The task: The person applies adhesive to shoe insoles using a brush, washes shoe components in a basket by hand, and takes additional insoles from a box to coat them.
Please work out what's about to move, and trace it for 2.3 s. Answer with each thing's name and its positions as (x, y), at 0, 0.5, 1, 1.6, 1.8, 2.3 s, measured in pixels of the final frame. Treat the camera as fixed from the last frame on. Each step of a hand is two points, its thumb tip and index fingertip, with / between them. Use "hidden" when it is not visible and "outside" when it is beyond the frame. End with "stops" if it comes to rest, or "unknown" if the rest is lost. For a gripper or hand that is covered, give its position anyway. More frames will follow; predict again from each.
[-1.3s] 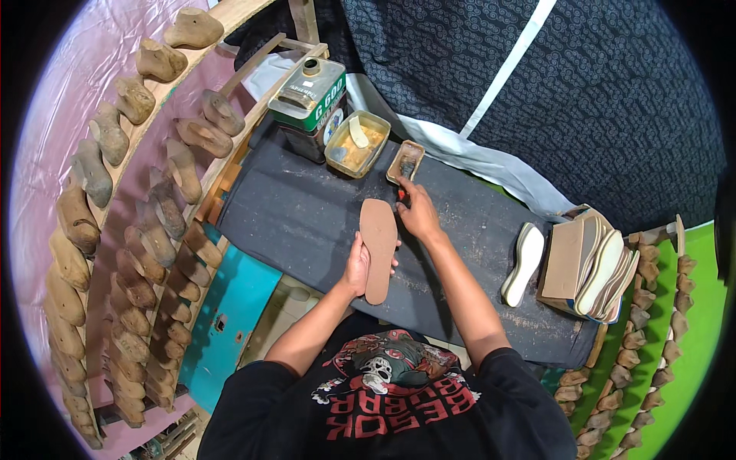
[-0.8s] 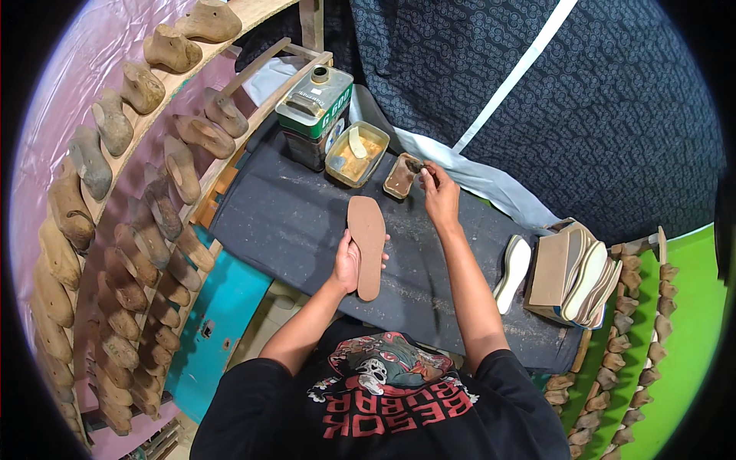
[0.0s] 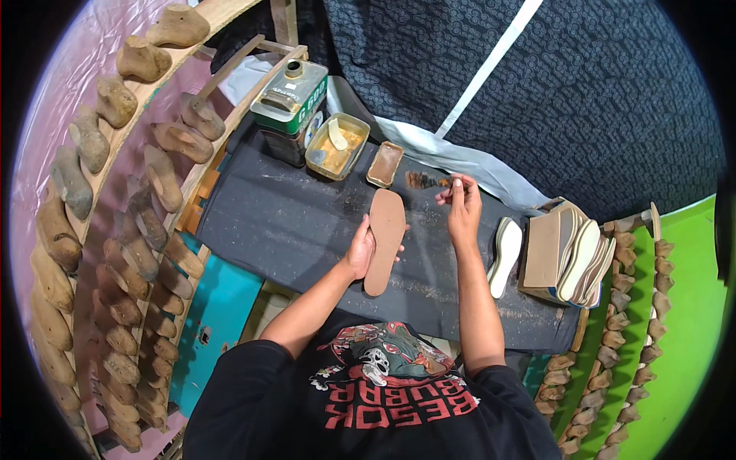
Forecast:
brown shoe insole: (384, 240) (416, 255) (413, 253) (418, 254) (411, 251) (412, 248)
small glue brush: (432, 182) (457, 214) (445, 220) (458, 213) (447, 220) (459, 225)
left hand: (367, 213)/(402, 218) (408, 229)/(435, 240) (406, 225)/(432, 235) (410, 227)/(434, 240) (406, 222)/(431, 237) (403, 219)/(431, 232)
right hand: (458, 180)/(452, 176) (466, 214)/(470, 209) (447, 219)/(453, 212) (463, 215)/(470, 208) (457, 220)/(463, 213) (461, 228)/(468, 221)

